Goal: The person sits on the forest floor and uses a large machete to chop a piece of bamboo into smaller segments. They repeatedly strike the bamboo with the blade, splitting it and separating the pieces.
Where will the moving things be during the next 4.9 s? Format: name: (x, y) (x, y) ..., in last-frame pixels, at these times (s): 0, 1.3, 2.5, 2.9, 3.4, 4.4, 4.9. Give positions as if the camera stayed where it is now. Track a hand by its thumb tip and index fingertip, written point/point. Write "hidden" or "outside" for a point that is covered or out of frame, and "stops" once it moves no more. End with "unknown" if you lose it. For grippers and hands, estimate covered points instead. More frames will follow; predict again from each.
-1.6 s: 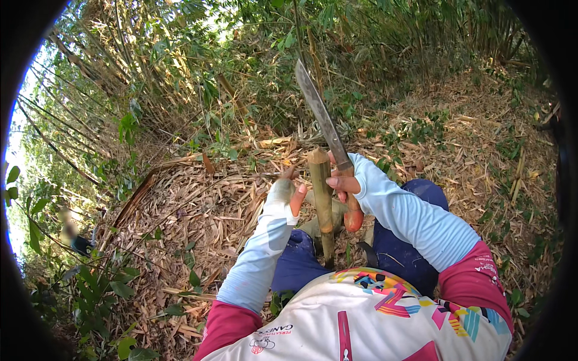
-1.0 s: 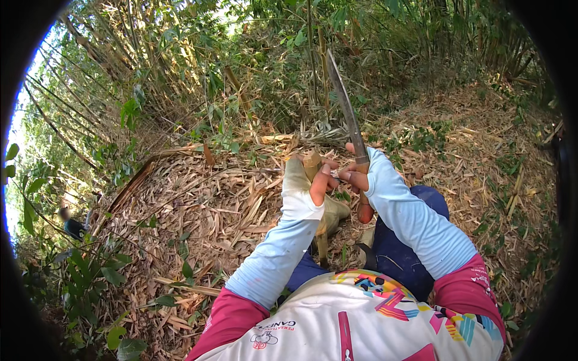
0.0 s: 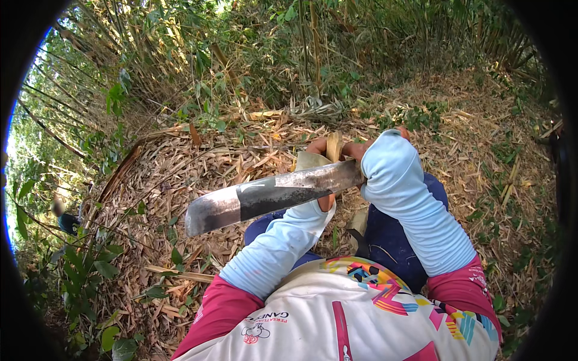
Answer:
large steel machete: (303, 185) (306, 184) (401, 72) (309, 183) (304, 202) (311, 200) (323, 179)
split bamboo piece: (332, 158) (333, 158) (330, 164) (318, 159) (322, 170) (330, 168) (328, 154)
left hand: (336, 157)/(333, 142) (348, 175)/(329, 149) (337, 176)/(330, 157) (317, 165)/(317, 153) (321, 172)/(319, 155) (332, 186)/(333, 158) (329, 155)/(324, 153)
right hand: (360, 166)/(348, 150) (363, 171)/(348, 149) (397, 126)/(402, 115) (365, 175)/(355, 150) (356, 185)/(357, 172) (369, 182)/(360, 162) (378, 158)/(372, 140)

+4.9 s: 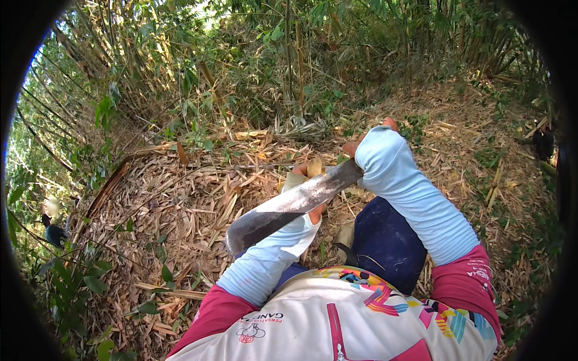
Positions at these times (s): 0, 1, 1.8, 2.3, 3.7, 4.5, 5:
large steel machete: (312, 194) (313, 96) (320, 106) (316, 111) (298, 220) (315, 202) (417, 64)
split bamboo piece: (315, 171) (298, 210) (295, 203) (296, 204) (314, 189) (319, 179) (317, 197)
left hand: (316, 172)/(311, 170) (297, 193)/(300, 171) (271, 163)/(299, 157) (284, 175)/(299, 161) (293, 181)/(309, 180) (299, 178)/(317, 174) (329, 214)/(321, 203)
right hand: (362, 172)/(356, 156) (331, 177)/(330, 162) (327, 178)/(333, 168) (327, 180)/(332, 169) (347, 199)/(346, 188) (367, 176)/(359, 158) (423, 116)/(423, 110)

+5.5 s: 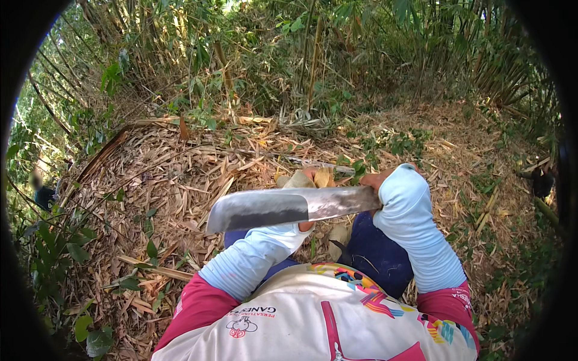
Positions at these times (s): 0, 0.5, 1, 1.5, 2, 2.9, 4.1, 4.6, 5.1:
large steel machete: (316, 204) (306, 217) (304, 222) (311, 217) (307, 227) (316, 216) (412, 119) (367, 109) (358, 113)
split bamboo piece: (324, 180) (329, 189) (332, 194) (335, 191) (332, 198) (328, 190) (289, 206) (294, 204) (294, 201)
left hand: (322, 185)/(322, 180) (316, 198)/(323, 183) (313, 197)/(328, 187) (326, 184)/(336, 178) (307, 187)/(334, 184) (302, 184)/(326, 185) (297, 193)/(304, 172) (292, 165)/(307, 155) (292, 157)/(300, 151)
right hand: (371, 201)/(365, 182) (361, 201)/(359, 190) (360, 200)/(359, 194) (368, 200)/(367, 190) (361, 202)/(363, 196) (370, 193)/(368, 181) (415, 161)/(416, 151) (372, 173)/(374, 161) (363, 179)/(367, 171)

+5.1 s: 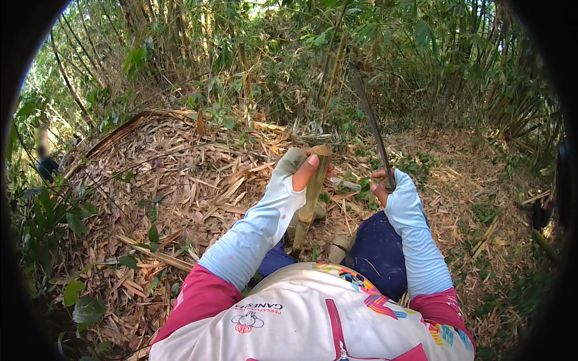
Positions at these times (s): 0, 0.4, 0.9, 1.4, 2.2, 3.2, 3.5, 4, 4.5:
large steel machete: (374, 126) (368, 127) (312, 195) (300, 208) (304, 216) (344, 176) (309, 216) (307, 219) (303, 223)
split bamboo piece: (311, 197) (306, 193) (321, 173) (326, 180) (333, 182) (317, 188) (324, 189) (328, 193) (331, 194)
left hand: (315, 156)/(320, 153) (311, 149)/(320, 146) (332, 183)/(332, 175) (324, 179)/(331, 175) (344, 188)/(345, 179) (335, 189)/(327, 183) (342, 193)/(331, 190) (325, 173)/(331, 188) (337, 187)/(337, 194)
right hand: (372, 186)/(376, 179) (368, 186)/(374, 181) (366, 192)/(361, 180) (356, 188)/(351, 183) (354, 188)/(351, 175) (384, 200)/(384, 183) (363, 204)/(358, 196) (361, 203)/(356, 196) (358, 203)/(355, 198)

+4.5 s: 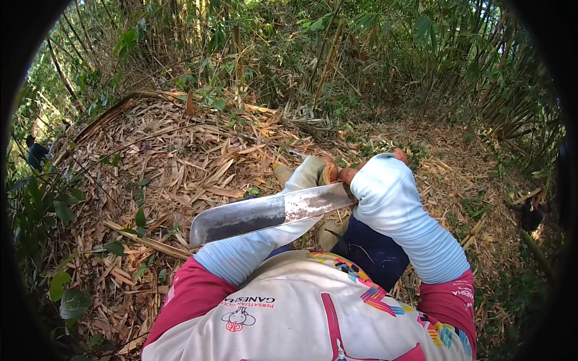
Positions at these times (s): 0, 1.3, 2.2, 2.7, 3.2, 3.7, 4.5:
large steel machete: (296, 206) (387, 116) (294, 199) (301, 184) (422, 112) (376, 121) (341, 128)
split bamboo piece: (326, 177) (302, 165) (315, 174) (314, 164) (293, 186) (298, 176) (301, 182)
left hand: (332, 169)/(332, 177) (319, 172)/(311, 169) (303, 157)/(314, 166) (303, 155)/(312, 166) (309, 163)/(306, 159) (311, 131)/(316, 134) (306, 150)/(316, 154)
right hand: (354, 187)/(351, 182) (406, 167)/(409, 155) (355, 195)/(346, 181) (359, 176)/(355, 164) (411, 151)/(412, 141) (375, 166)/(378, 159) (364, 169)/(370, 158)

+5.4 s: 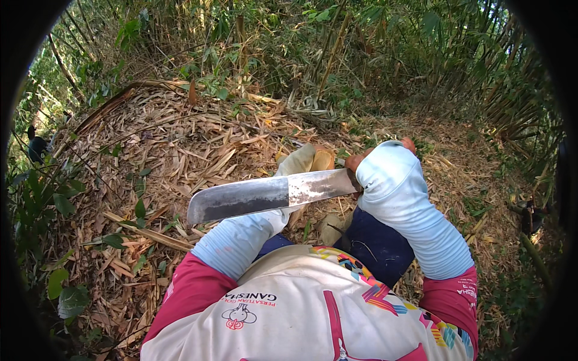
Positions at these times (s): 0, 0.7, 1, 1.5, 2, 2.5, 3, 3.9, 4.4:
large steel machete: (301, 189) (355, 108) (316, 209) (299, 207) (294, 205) (300, 197) (408, 83) (362, 113) (352, 114)
split bamboo piece: (321, 164) (336, 206) (326, 184) (320, 180) (315, 174) (310, 169) (305, 176) (291, 160) (299, 164)
left hand: (309, 150)/(324, 153) (350, 221)/(347, 205) (307, 165)/(341, 170) (303, 155)/(327, 166) (295, 152)/(320, 161) (303, 163)/(314, 162) (316, 185)/(312, 174) (298, 117)/(297, 109) (300, 125)/(305, 110)
right hand: (366, 184)/(359, 170) (396, 150)/(396, 136) (377, 201)/(372, 188) (361, 197)/(358, 189) (351, 181)/(352, 176) (355, 174)/(351, 166) (419, 132)/(418, 121) (376, 158)/(378, 149) (376, 161)/(381, 149)

